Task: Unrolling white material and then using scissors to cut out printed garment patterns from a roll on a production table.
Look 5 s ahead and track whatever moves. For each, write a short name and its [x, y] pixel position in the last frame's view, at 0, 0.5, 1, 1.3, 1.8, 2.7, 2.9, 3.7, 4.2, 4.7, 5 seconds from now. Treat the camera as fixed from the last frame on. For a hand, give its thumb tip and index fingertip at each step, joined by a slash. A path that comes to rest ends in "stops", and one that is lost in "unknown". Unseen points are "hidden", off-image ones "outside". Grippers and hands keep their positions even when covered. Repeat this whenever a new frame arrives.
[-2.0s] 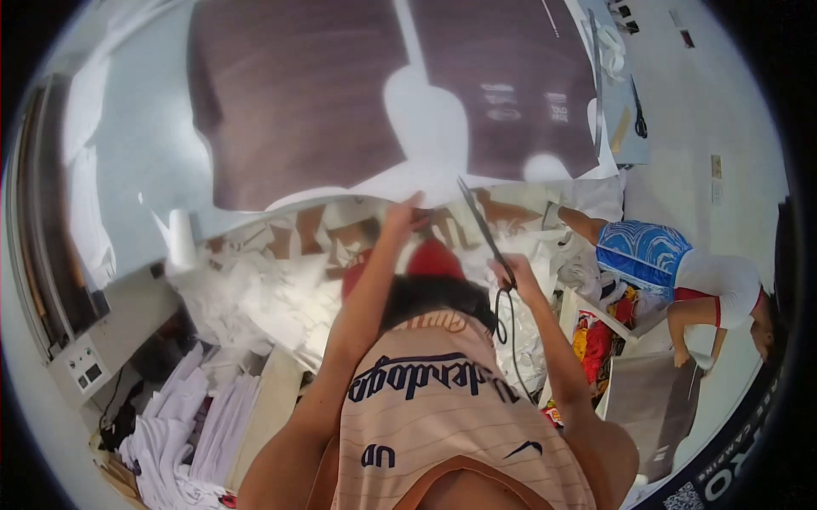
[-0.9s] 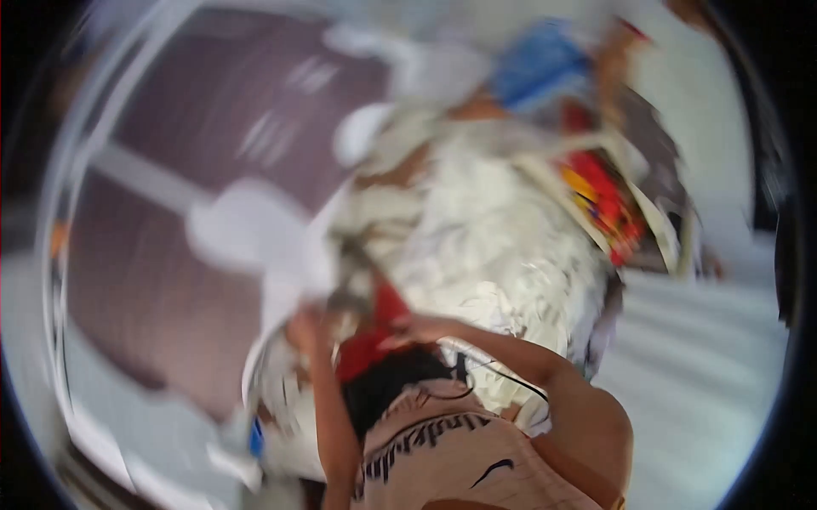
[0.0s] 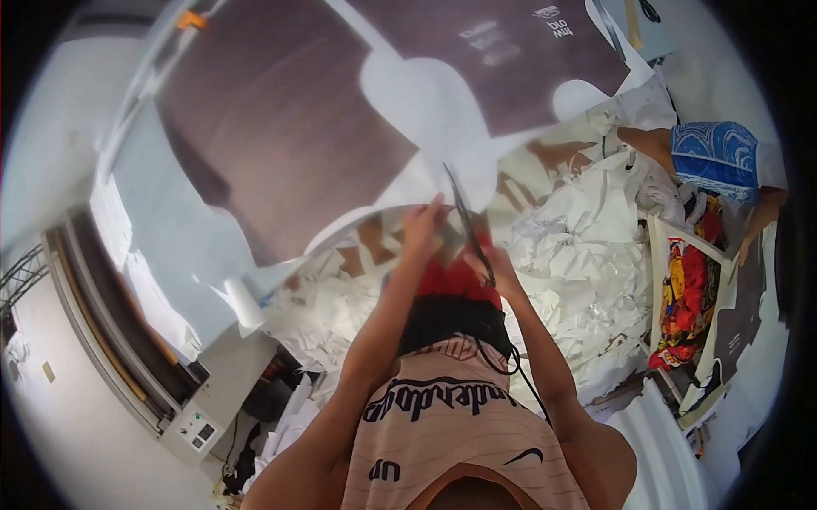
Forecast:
large black scissors: [468, 227] [462, 185] [428, 153] [446, 155] [433, 159] [401, 187] [395, 194] [383, 224] [487, 157] [454, 162] [449, 167]
paper sheet printed with brown garment patterns: [300, 134] [293, 133] [291, 123] [292, 127] [308, 158] [287, 151] [289, 155] [291, 141] [285, 122] [285, 111] [281, 108]
left hand: [438, 196]/[440, 207] [440, 194]/[442, 205] [438, 197]/[441, 205] [427, 187]/[437, 191] [400, 216]/[402, 213] [403, 233]/[405, 228] [401, 235]/[405, 230] [417, 249]/[419, 241] [365, 163]/[388, 169] [410, 170]/[415, 172] [413, 175]/[415, 175]
right hand: [464, 256]/[478, 269] [478, 204]/[491, 223] [429, 175]/[449, 187] [464, 174]/[483, 189] [469, 164]/[480, 143] [430, 173]/[438, 147] [421, 187]/[430, 160] [402, 241]/[422, 213] [500, 180]/[519, 189] [468, 186]/[482, 203] [451, 184]/[466, 199]

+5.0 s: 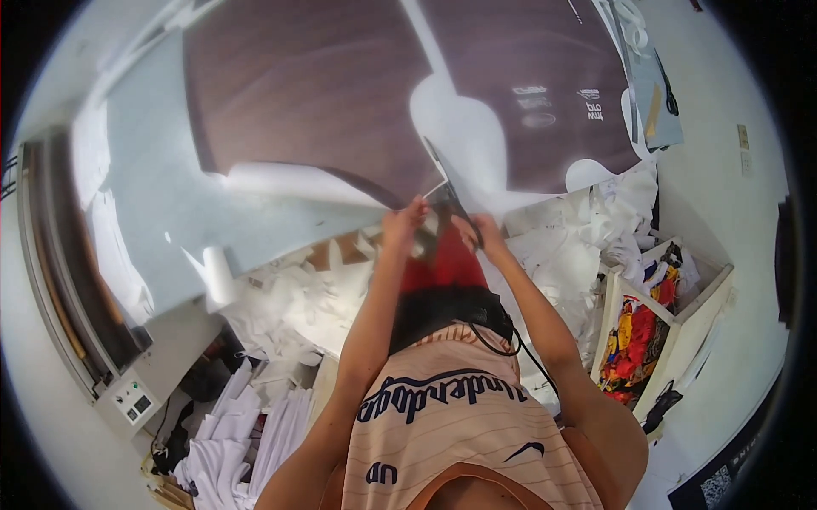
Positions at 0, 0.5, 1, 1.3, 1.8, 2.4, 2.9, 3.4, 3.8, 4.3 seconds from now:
large black scissors: [456, 201] [424, 160] [414, 143] [418, 146] [415, 140] [420, 131] [417, 129] [442, 122] [450, 122] [450, 109]
paper sheet printed with brown garment patterns: [313, 96] [300, 81] [302, 66] [309, 69] [311, 66] [311, 65] [312, 65] [304, 73] [306, 65] [305, 74]
left hand: [419, 197]/[420, 198] [401, 203]/[405, 203] [367, 223]/[372, 224] [370, 231]/[377, 237] [369, 229]/[376, 237] [354, 225]/[361, 234] [354, 225]/[364, 232] [356, 227]/[362, 247] [427, 124]/[410, 130] [432, 105]/[415, 107]
right hand: [454, 217]/[462, 233] [417, 183]/[425, 203] [404, 171]/[406, 191] [405, 167]/[401, 190] [396, 159]/[393, 182] [406, 145]/[401, 171] [399, 132]/[388, 155] [436, 136]/[440, 166] [439, 143]/[452, 164] [442, 131]/[451, 146]

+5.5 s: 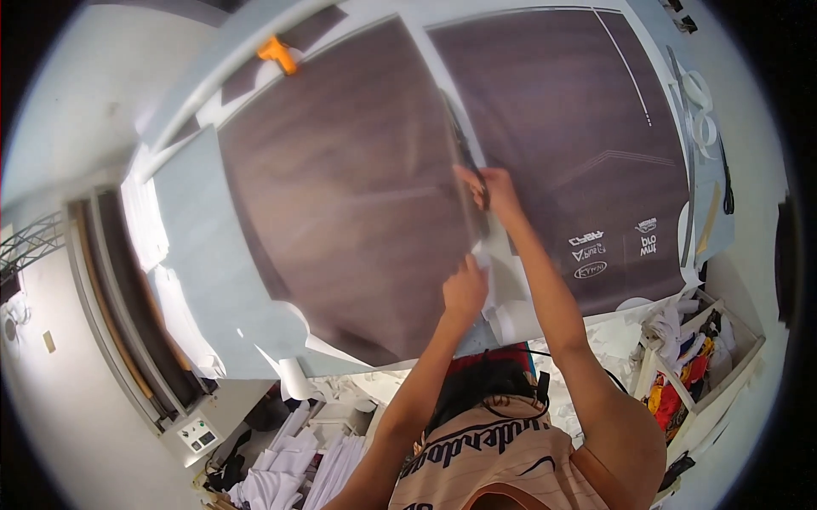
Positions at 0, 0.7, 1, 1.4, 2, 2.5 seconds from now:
large black scissors: [463, 152] [435, 76] [422, 52] [431, 54] [490, 59] [492, 40]
paper sheet printed with brown garment patterns: [351, 191] [349, 187] [350, 188] [355, 189] [355, 156] [355, 156]
orange tape dispenser: [277, 54] [277, 54] [277, 54] [277, 54] [270, 55] [264, 41]
left hand: [486, 268]/[470, 268] [487, 267]/[471, 267] [485, 269]/[470, 268] [474, 251]/[466, 257] [291, 65]/[272, 61] [284, 51]/[263, 42]
right hand: [457, 172]/[480, 191] [422, 85]/[447, 101] [411, 60]/[435, 74] [430, 63]/[451, 78] [498, 80]/[521, 92] [506, 56]/[526, 60]

